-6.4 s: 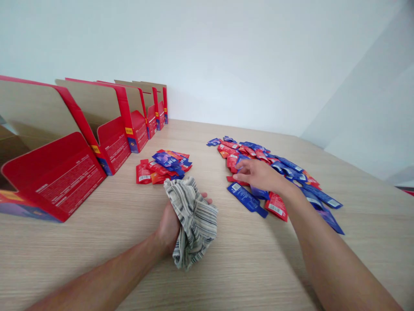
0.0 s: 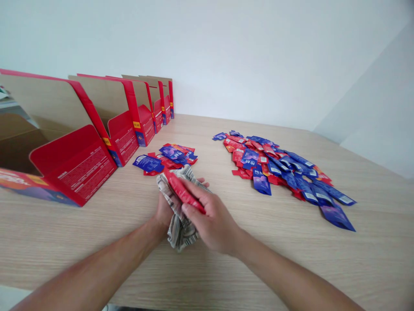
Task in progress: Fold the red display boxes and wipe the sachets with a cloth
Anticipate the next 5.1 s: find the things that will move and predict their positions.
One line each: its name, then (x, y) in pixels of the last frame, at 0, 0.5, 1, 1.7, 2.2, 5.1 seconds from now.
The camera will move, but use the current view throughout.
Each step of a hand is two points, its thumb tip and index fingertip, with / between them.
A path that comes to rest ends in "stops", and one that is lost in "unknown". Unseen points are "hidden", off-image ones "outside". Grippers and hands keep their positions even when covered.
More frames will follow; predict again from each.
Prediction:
striped grey cloth: hidden hidden (191, 212) (194, 214) (188, 225) (193, 214)
red sachet: (183, 191) (165, 151) (145, 152) stops
blue sachet: (261, 183) (261, 183) (261, 183) (253, 172) (189, 174) (155, 156)
right hand: (181, 204)/(173, 180) (166, 152)/(170, 147) (188, 159)/(189, 152) (248, 179)/(251, 165) (185, 191)/(190, 168) (201, 152)/(207, 139)

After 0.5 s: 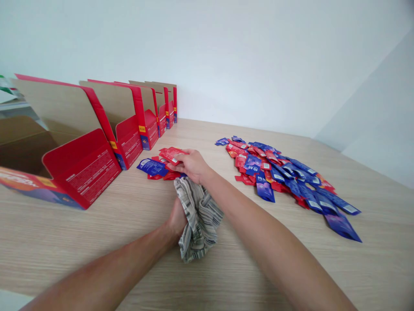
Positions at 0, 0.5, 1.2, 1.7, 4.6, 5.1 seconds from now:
striped grey cloth: hidden (196, 217) (200, 220) (193, 231) (198, 220) (200, 219)
red sachet: (172, 155) (152, 157) stops
blue sachet: (265, 190) (265, 190) (257, 178) (196, 180) (160, 161) (160, 161)
blue sachet: (253, 163) (253, 163) (253, 163) (253, 163) (253, 163) (244, 159)
right hand: (172, 156)/(176, 152) (193, 164)/(194, 157) (251, 185)/(255, 171) (191, 196)/(195, 173) (205, 157)/(211, 144) (237, 171)/(240, 164)

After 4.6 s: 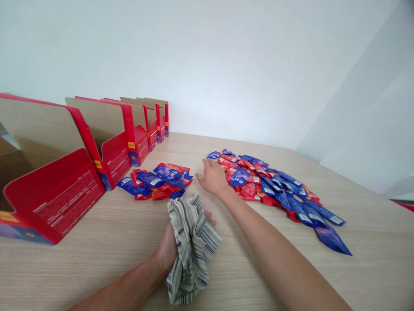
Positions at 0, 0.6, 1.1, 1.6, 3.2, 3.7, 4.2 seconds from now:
striped grey cloth: (191, 247) (194, 246) (192, 245) (179, 249) (189, 228) (190, 238) (191, 248)
blue sachet: (240, 177) (235, 175) (232, 176) (186, 198) (168, 237) (165, 173) (163, 175)
left hand: (190, 208)/(207, 210) (193, 209)/(211, 214) (190, 207)/(207, 211) (183, 207)/(203, 198) (178, 207)/(201, 209) unknown
right hand: (197, 174)/(203, 160) (230, 186)/(232, 179) (245, 188)/(236, 173) (173, 231)/(182, 200) (170, 255)/(166, 215) (175, 175)/(166, 168) (186, 183)/(189, 170)

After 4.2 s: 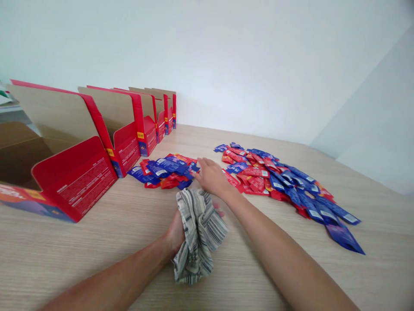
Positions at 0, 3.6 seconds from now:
right hand: (193, 173)/(197, 161) (185, 172)/(186, 160)

